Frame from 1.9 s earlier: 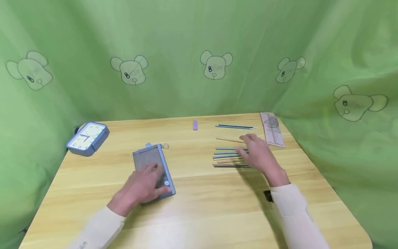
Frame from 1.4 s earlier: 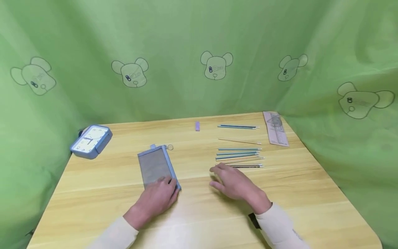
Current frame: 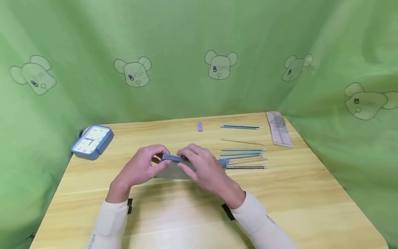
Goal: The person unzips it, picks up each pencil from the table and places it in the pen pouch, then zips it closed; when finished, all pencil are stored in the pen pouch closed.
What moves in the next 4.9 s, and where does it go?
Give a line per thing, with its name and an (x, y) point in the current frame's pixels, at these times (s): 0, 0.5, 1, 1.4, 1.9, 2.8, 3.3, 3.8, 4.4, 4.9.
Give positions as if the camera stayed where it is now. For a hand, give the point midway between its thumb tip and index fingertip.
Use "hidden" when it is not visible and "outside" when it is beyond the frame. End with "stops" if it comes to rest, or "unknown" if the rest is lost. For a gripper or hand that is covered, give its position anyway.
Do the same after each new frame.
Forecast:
blue mesh pen pouch: (187, 168) (172, 167) (167, 158) (170, 162) (172, 164) (161, 165) (162, 165) (161, 166) (168, 167) (176, 163)
left hand: (180, 162) (157, 161) (150, 158) (153, 160) (179, 156) (199, 155) (196, 151) (193, 153) (179, 154) (149, 153)
right hand: (189, 159) (220, 142) (212, 150) (210, 151) (206, 157) (199, 157) (200, 157) (199, 156) (204, 156) (215, 153)

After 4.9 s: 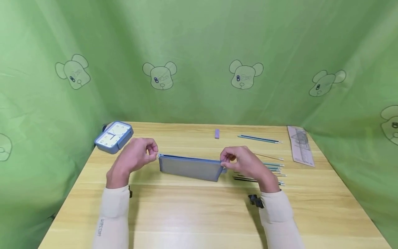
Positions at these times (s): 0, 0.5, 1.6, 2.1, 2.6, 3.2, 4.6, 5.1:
blue mesh pen pouch: (190, 167) (190, 170) (185, 176) (186, 172) stops
black pencil: (257, 181) (257, 181) hidden hidden hidden hidden (256, 187) (251, 196)
left hand: (165, 154) (166, 158) (192, 167) (188, 171) (191, 164) (195, 167) stops
right hand: (231, 162) (230, 162) (223, 163) (221, 159) (220, 160) (221, 160) (264, 189) (258, 196)

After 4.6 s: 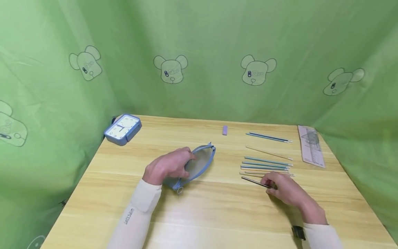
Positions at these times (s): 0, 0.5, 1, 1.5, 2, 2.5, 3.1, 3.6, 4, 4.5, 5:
black pencil: (264, 185) (260, 195) (258, 199) (256, 200) (257, 199) (246, 171) (221, 161) (215, 163) (212, 161) (211, 161) (207, 160)
left hand: (203, 167) (203, 166) (202, 163) (202, 163) (201, 163) (201, 162) (199, 159) (204, 159) (210, 162) (216, 162) (213, 154)
right hand: (272, 188) (265, 195) (261, 196) (260, 196) (260, 194) (252, 165) (228, 154) (222, 156) (220, 155) (219, 154) (217, 154)

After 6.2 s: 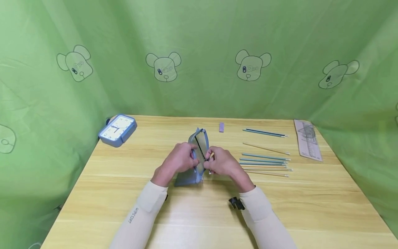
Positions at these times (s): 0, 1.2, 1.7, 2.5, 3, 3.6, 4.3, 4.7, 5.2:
yellow pencil: (266, 174) (266, 174) (261, 173) (258, 179) (243, 180) (237, 165) (221, 157) (215, 160) (214, 160)
left hand: (208, 154) (202, 153) (200, 153) (199, 153) (200, 154) (201, 154) (203, 154) (205, 155) (210, 158)
right hand: (216, 162) (251, 161) (272, 174) (272, 178) (252, 179) (244, 163) (230, 152) (224, 157) (223, 156)

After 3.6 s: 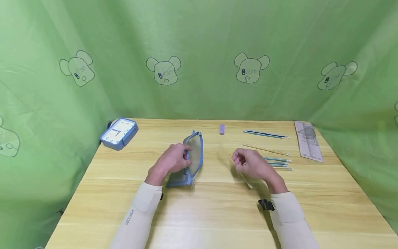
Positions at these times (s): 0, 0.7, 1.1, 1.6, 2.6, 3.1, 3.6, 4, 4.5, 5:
blue mesh pen pouch: (189, 160) (191, 160) (193, 161) (196, 163) (198, 163) (199, 163) (199, 163) (202, 165) (201, 162) (200, 162)
yellow pencil: (237, 167) (221, 158) (215, 161) (215, 161) (207, 163) (209, 167) (211, 159) (209, 158) (209, 159) hidden
left hand: (201, 156) (204, 156) (206, 157) (210, 159) (212, 157) (212, 157) (214, 158) (216, 159) (213, 156) (211, 156)
right hand: (245, 164) (230, 154) (224, 159) (224, 158) (219, 157) (218, 165) (221, 161) (220, 159) (221, 155) (250, 152)

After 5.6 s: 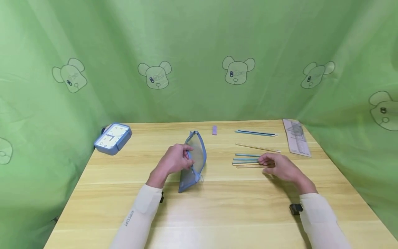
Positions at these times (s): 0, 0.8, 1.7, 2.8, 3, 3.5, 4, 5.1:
yellow pencil: (260, 167) (259, 173) (249, 185) (214, 164) (210, 160) (205, 162) (204, 165) (204, 157)
left hand: (203, 156) (203, 156) (204, 157) (208, 158) (209, 158) (213, 160) (212, 157) (209, 152)
right hand: (268, 166) (268, 173) (255, 180) (222, 157) (218, 157) (214, 156) (213, 157) (213, 161)

